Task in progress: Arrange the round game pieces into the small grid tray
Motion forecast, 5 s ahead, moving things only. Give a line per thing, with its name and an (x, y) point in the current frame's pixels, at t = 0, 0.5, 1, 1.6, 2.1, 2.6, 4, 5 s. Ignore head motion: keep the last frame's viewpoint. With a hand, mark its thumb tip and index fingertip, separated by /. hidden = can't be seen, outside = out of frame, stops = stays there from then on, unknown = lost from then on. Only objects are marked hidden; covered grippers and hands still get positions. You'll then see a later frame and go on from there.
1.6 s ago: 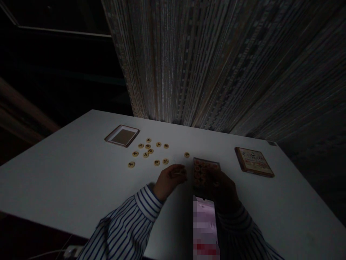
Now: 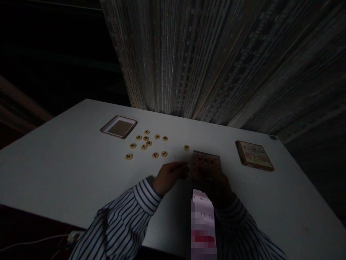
left hand: (187, 167)/(189, 164) (188, 170)/(190, 165) (189, 171)/(188, 167) (190, 171)/(192, 166) (191, 172)/(193, 169) (191, 173)/(190, 171) (188, 170)/(188, 167) (187, 170)/(187, 168)
right hand: (199, 172)/(195, 169) (197, 174)/(193, 170) (195, 174)/(192, 171) (194, 175)/(192, 170) (193, 177)/(190, 170) (193, 175)/(191, 171) (198, 174)/(198, 171) (198, 174)/(196, 171)

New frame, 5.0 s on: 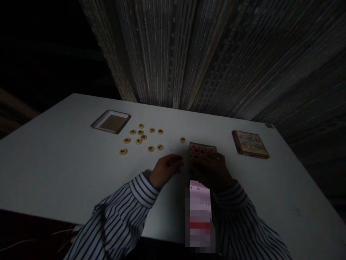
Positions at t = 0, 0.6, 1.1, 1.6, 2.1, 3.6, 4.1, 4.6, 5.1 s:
left hand: (183, 162)/(183, 160) (183, 162)/(183, 160) (183, 162)/(183, 160) (183, 162)/(183, 160) (183, 162)/(183, 160) (187, 171)/(189, 162) (187, 171)/(189, 162) (186, 170)/(189, 163) (182, 165)/(183, 165)
right hand: (194, 166)/(192, 163) (199, 168)/(199, 164) (200, 169)/(199, 165) (200, 169)/(199, 165) (194, 169)/(193, 162) (216, 156)/(214, 156) (216, 156)/(214, 156) (215, 156)/(213, 156) (218, 153)/(217, 156)

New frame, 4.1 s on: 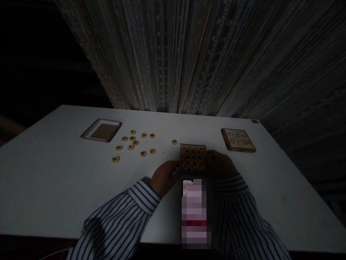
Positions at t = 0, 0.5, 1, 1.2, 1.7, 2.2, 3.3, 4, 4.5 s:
left hand: (180, 172)/(182, 163) (179, 172)/(181, 164) (174, 166)/(176, 167) (174, 166)/(175, 166) (172, 163)/(173, 163) (172, 162)/(171, 162) (169, 165)/(171, 164) (142, 157)/(143, 153) (122, 149)/(125, 149)
right hand: (207, 155)/(206, 155) (206, 155)/(205, 155) (208, 152)/(208, 154) (207, 152)/(208, 154) (206, 151)/(208, 155) (206, 149)/(206, 153) (200, 149)/(198, 149) (172, 148)/(166, 146) (150, 154)/(148, 151)

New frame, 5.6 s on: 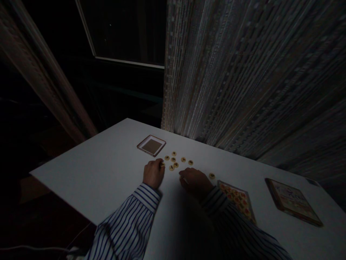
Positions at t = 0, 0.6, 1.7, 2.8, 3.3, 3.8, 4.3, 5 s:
round wooden game piece: (163, 164) (165, 161) (177, 170) (205, 188) (215, 188) (220, 191) hidden hidden
left hand: (163, 166)/(163, 161) (166, 164)/(165, 158) (179, 173)/(176, 166) (209, 191)/(209, 184) (219, 192)/(217, 185) (225, 194)/(223, 188) (223, 199)/(222, 191) (226, 195)/(221, 192)
right hand: (182, 179)/(180, 176) (184, 181)/(181, 177) (201, 184)/(196, 178) (230, 199)/(223, 193) (244, 201)/(237, 196) (251, 202)/(244, 196) (246, 193)/(239, 187) (231, 202)/(224, 194)

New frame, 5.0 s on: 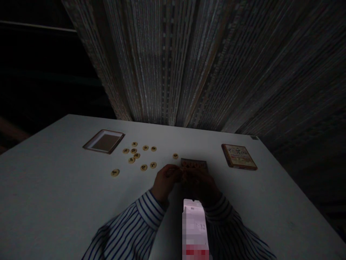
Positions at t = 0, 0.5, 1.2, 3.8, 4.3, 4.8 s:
left hand: (182, 171)/(180, 170) (182, 171)/(184, 168) (175, 167)/(177, 166) (176, 169)/(178, 169) stops

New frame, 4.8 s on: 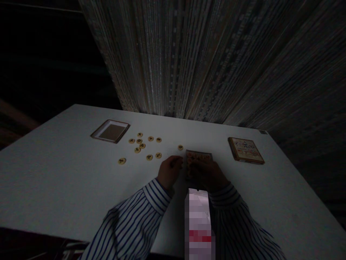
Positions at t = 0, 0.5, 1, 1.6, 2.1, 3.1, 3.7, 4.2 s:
round wooden game piece: (122, 161) (122, 161) (122, 161) (122, 161) (122, 161) (123, 161) (124, 162) (133, 161)
left hand: (182, 160)/(183, 160) (181, 160)/(183, 160) (181, 160)/(182, 160) (171, 161)/(172, 162) (138, 164)/(137, 165) (123, 165)/(124, 157) (124, 164)/(124, 157) (133, 164)/(132, 155)
right hand: (192, 167)/(190, 164) (193, 166)/(191, 164) (192, 164)/(190, 163) (186, 159)/(183, 161) (162, 159)/(159, 158) (138, 168)/(139, 162) (140, 167)/(141, 160) (152, 165)/(150, 157)

